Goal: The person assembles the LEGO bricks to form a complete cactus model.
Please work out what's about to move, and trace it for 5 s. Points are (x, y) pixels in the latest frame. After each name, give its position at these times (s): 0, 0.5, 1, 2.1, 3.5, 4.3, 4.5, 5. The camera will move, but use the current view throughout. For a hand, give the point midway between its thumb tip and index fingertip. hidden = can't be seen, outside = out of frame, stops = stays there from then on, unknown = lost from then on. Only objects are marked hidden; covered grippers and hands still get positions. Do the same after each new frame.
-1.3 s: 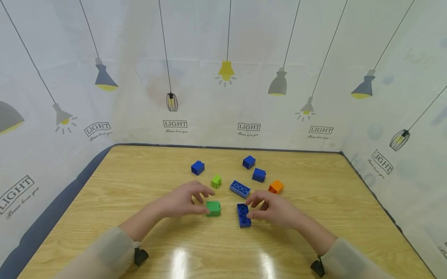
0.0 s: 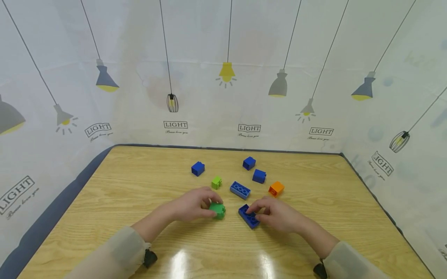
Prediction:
green square brick: (218, 210) (220, 207) (221, 206) (224, 201) (226, 197) (228, 209) stops
long dark blue brick: (249, 216) (250, 216) (250, 215) (261, 200) (254, 195) (252, 197) (251, 198) (248, 199)
left hand: (220, 206) (220, 204) (222, 202) (223, 198) (225, 194) (227, 206) (226, 207) (225, 202)
right hand: (250, 212) (252, 210) (248, 212) (253, 197) (248, 191) (248, 194) (247, 195) (245, 195)

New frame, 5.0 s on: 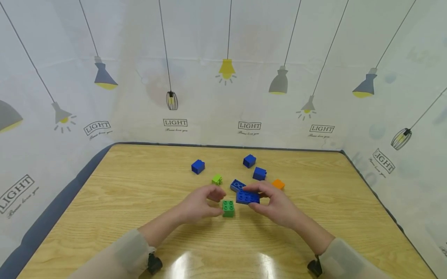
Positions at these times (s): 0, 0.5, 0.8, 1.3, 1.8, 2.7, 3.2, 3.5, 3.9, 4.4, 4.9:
long dark blue brick: (248, 198) (241, 200) (239, 202) (236, 204) stops
right hand: (245, 194) (239, 197) (237, 199) stops

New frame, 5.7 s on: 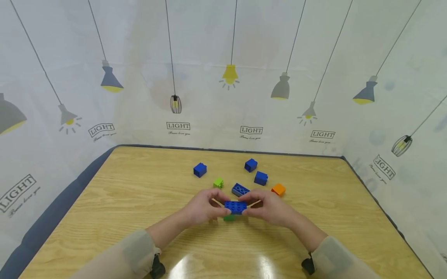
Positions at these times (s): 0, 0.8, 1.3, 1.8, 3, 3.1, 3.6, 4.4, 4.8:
lime square brick: (219, 184) (219, 184) (219, 184) (219, 184) (218, 185) (217, 185) (215, 185) (218, 194) (225, 199)
left hand: (231, 203) (230, 203) (224, 191) (218, 178) (221, 184) (220, 184) (217, 184) (222, 193) (228, 196)

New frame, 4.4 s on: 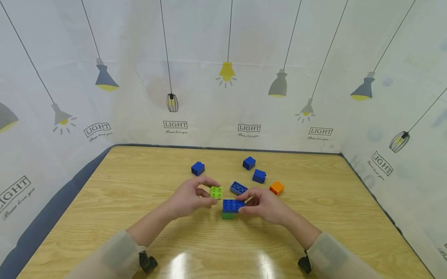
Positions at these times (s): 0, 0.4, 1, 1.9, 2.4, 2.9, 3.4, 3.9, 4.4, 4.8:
lime square brick: (216, 193) (223, 197) (229, 200) stops
left hand: (219, 191) (226, 194) (231, 197) (231, 200) (231, 200) (231, 200) (230, 200) (229, 189) (231, 178) (236, 183)

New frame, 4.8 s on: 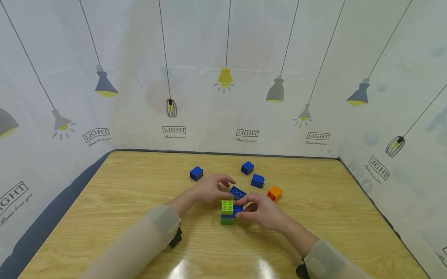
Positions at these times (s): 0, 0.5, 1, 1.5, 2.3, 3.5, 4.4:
long light blue brick: (237, 193) (237, 194) (234, 192) (221, 181) (209, 183) (201, 179) (211, 186)
left hand: (235, 187) (236, 189) (232, 188) (220, 177) (208, 179) (207, 176) (216, 184)

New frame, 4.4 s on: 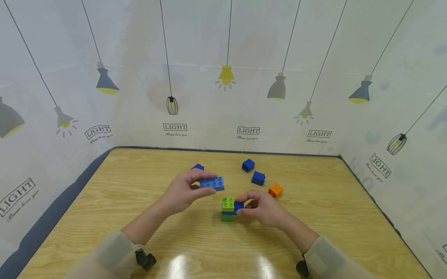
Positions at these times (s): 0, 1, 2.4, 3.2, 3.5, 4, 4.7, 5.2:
long light blue brick: (212, 184) (222, 199) stops
left hand: (217, 181) (228, 196) (230, 198) (230, 196) (230, 196) (230, 196) (219, 192) (207, 185)

